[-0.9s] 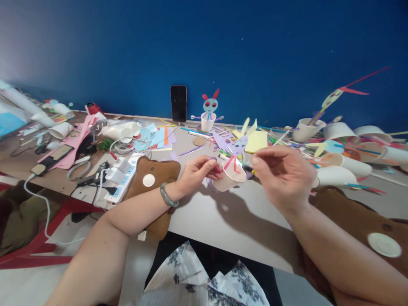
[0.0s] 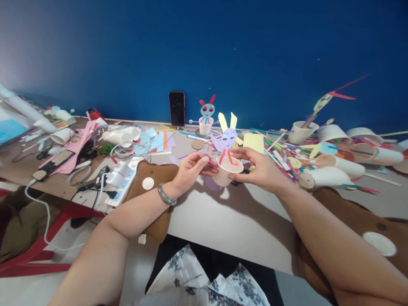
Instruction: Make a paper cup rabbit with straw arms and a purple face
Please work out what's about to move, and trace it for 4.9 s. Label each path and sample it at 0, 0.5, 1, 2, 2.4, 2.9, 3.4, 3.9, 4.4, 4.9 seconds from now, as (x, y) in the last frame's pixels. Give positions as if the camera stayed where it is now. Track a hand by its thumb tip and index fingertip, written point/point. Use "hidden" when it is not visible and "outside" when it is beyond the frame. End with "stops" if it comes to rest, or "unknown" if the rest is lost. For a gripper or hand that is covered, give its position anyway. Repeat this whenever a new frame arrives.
paper cup rabbit with purple face and yellow ears: (226, 167) (225, 166) (227, 163) (226, 164) (227, 163) stops
thin purple straw arm: (212, 163) (210, 161) (210, 157) (208, 156) (208, 155) (208, 156) (208, 153) stops
left hand: (211, 156)/(210, 159) (208, 152)/(207, 159) (211, 157)/(209, 154) (204, 150)/(202, 152) (206, 154)/(204, 147) (206, 152)/(202, 153) (213, 165)/(202, 139) (208, 157)/(202, 143) (204, 150)/(201, 149) (205, 152)/(201, 143)
right hand: (227, 174)/(228, 152) (224, 174)/(231, 147) (227, 168)/(235, 145) (222, 169)/(242, 149) (225, 167)/(244, 148) (224, 168)/(243, 149) (225, 165)/(246, 147) (224, 164)/(242, 151) stops

